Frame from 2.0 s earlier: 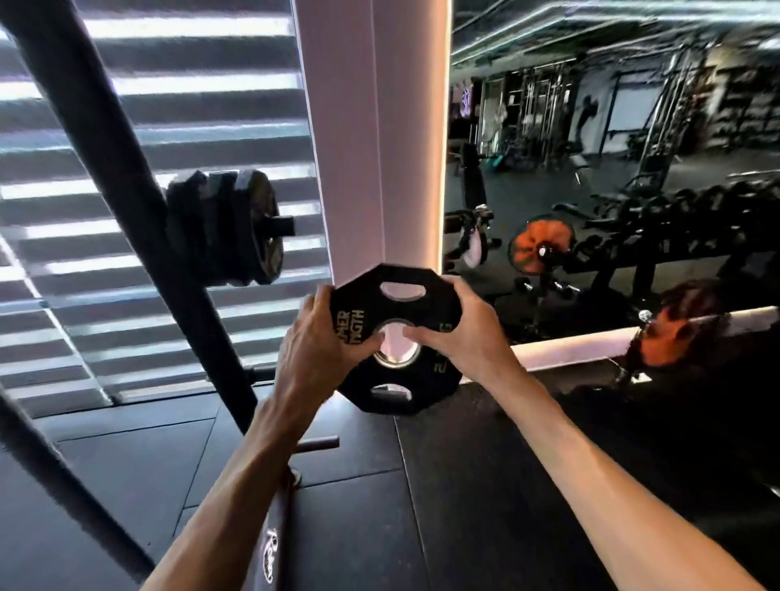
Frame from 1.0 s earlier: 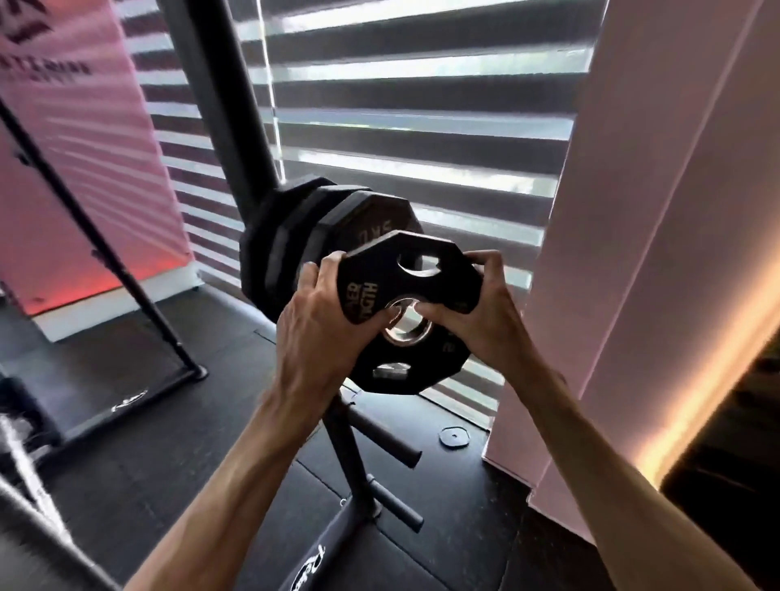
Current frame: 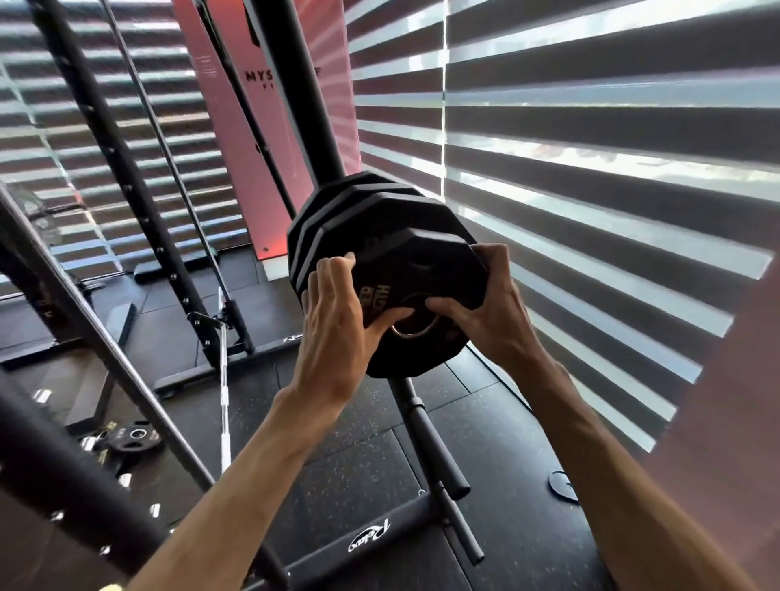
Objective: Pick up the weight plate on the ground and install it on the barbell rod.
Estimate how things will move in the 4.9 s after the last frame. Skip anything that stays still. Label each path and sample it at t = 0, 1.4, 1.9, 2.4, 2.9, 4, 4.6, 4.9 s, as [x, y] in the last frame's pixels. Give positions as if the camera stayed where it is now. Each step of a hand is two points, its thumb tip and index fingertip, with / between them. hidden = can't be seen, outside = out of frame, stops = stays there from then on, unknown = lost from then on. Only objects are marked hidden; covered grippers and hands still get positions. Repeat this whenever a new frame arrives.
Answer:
left hand: [409, 312]/[361, 260] [325, 358]/[307, 342] outside outside outside outside outside outside
right hand: [429, 302]/[467, 258] [430, 364]/[445, 348] outside/[143, 586] outside outside outside outside outside

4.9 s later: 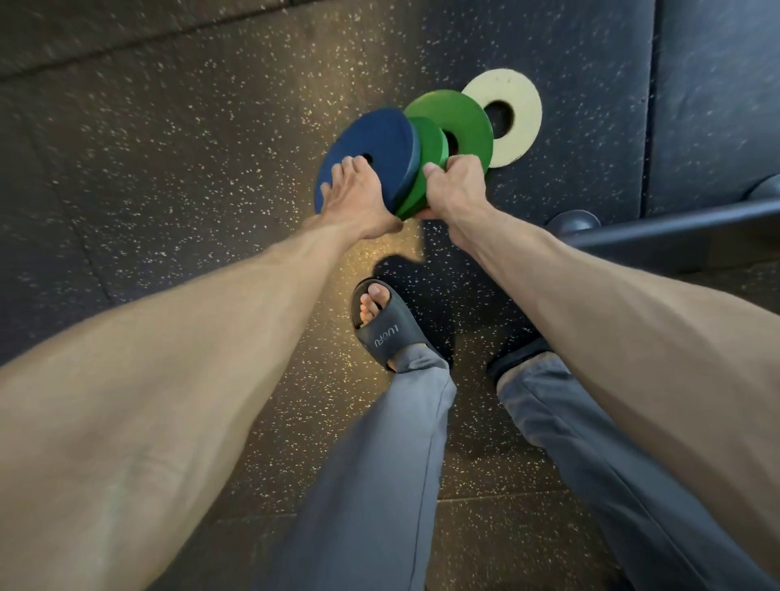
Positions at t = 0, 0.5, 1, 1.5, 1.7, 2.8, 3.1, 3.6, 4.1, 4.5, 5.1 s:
blue weight plate: [368, 161] [493, 216] hidden hidden hidden hidden hidden hidden hidden hidden hidden
green weight plate: [422, 165] [554, 298] hidden hidden hidden hidden hidden hidden hidden hidden hidden
left hand: [396, 222]/[358, 168] [506, 294]/[456, 249] unknown
right hand: [428, 174]/[426, 185] [557, 308]/[561, 319] unknown

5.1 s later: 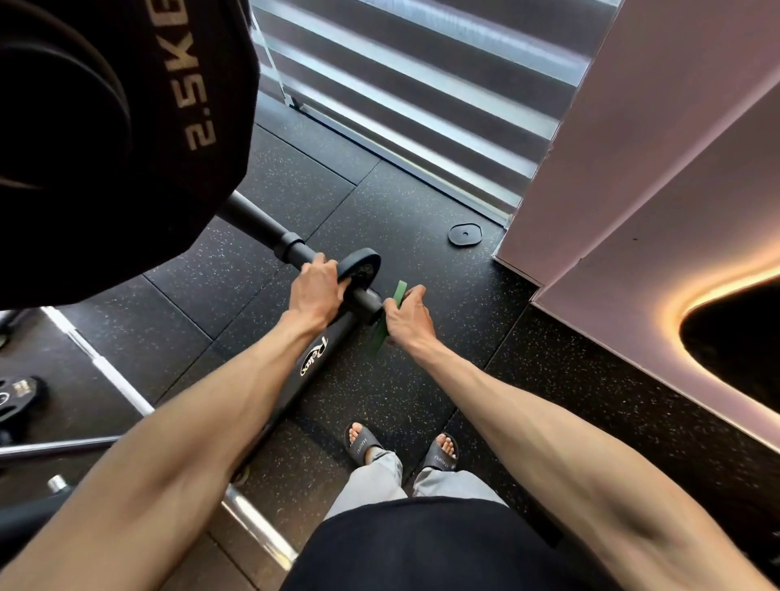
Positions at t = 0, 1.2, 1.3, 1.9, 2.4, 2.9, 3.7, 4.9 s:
blue weight plate: [356, 275] [304, 248] [305, 247] [290, 253] stops
green weight plate: [389, 317] [373, 312] [370, 306] [314, 267] stops
left hand: [348, 278]/[331, 277] [277, 250]/[272, 252] [276, 255]/[263, 253] [275, 350]/[270, 351] [235, 556]/[232, 562] outside outside [109, 565]/[90, 558]
right hand: [387, 299]/[401, 300] [372, 290]/[391, 287] [362, 287]/[382, 284] [300, 271]/[316, 270] [249, 514]/[257, 498] outside outside [122, 538]/[114, 525]

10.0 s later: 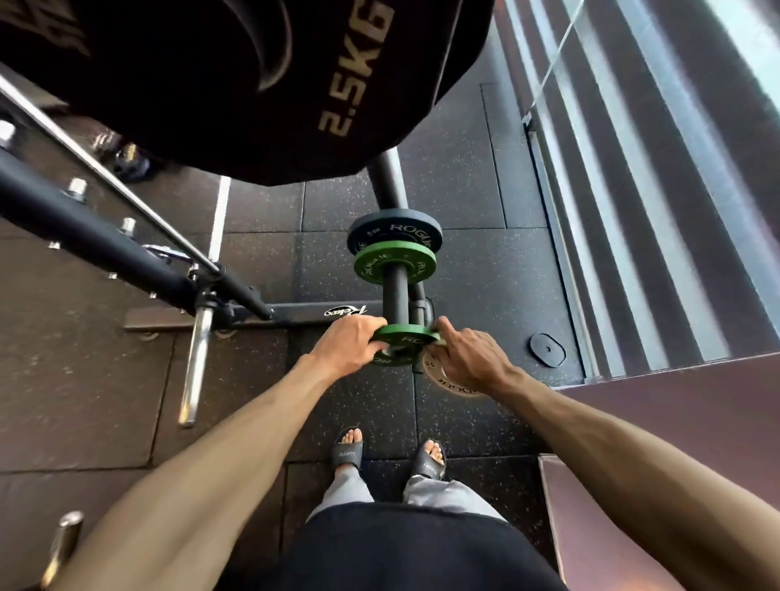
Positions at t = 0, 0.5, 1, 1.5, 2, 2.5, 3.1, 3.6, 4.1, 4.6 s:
green weight plate: [402, 342] [406, 301] [398, 272] [392, 270] [392, 270] [392, 270] hidden hidden hidden hidden
small cream weight plate: [451, 369] [446, 338] [422, 372] [392, 342] [392, 285] [382, 295] hidden hidden hidden hidden
left hand: [386, 342]/[380, 340] [387, 296]/[384, 294] [362, 279]/[355, 265] [370, 348]/[371, 346] [369, 287]/[361, 279] [239, 420]/[243, 432] [3, 581]/[23, 582] outside outside outside
right hand: [433, 342]/[437, 325] [435, 306]/[443, 298] [411, 350]/[418, 347] [403, 333]/[406, 323] [415, 283]/[419, 274] [258, 379]/[267, 377] [34, 530]/[59, 522] outside outside outside

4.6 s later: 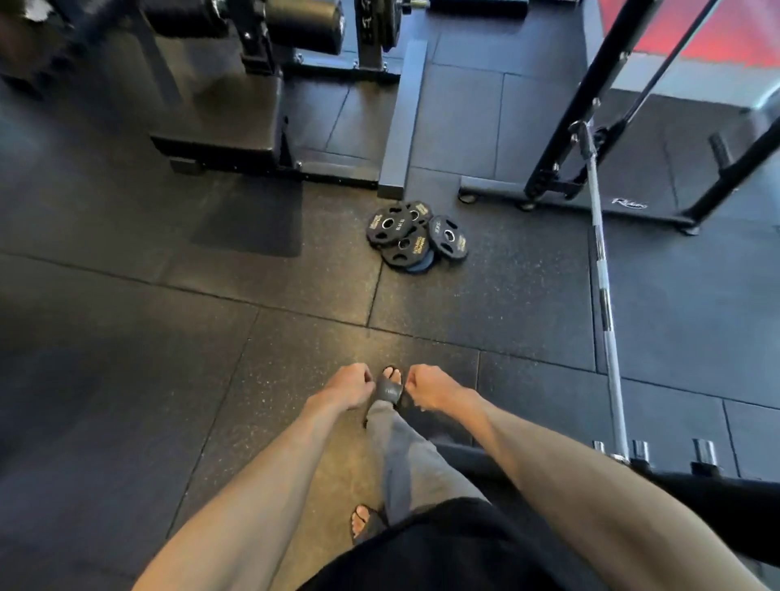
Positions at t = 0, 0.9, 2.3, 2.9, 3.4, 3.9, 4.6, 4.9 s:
black 5 kg weight plate: [448, 236] [448, 236] [448, 238] [478, 134] outside outside outside outside
left hand: [371, 381]/[370, 382] [413, 181]/[414, 185] [452, 224]/[452, 221] [464, 120]/[452, 123] outside outside outside outside
right hand: [412, 383]/[413, 391] [435, 179]/[432, 187] [447, 253]/[448, 259] [502, 136]/[507, 145] outside outside outside outside

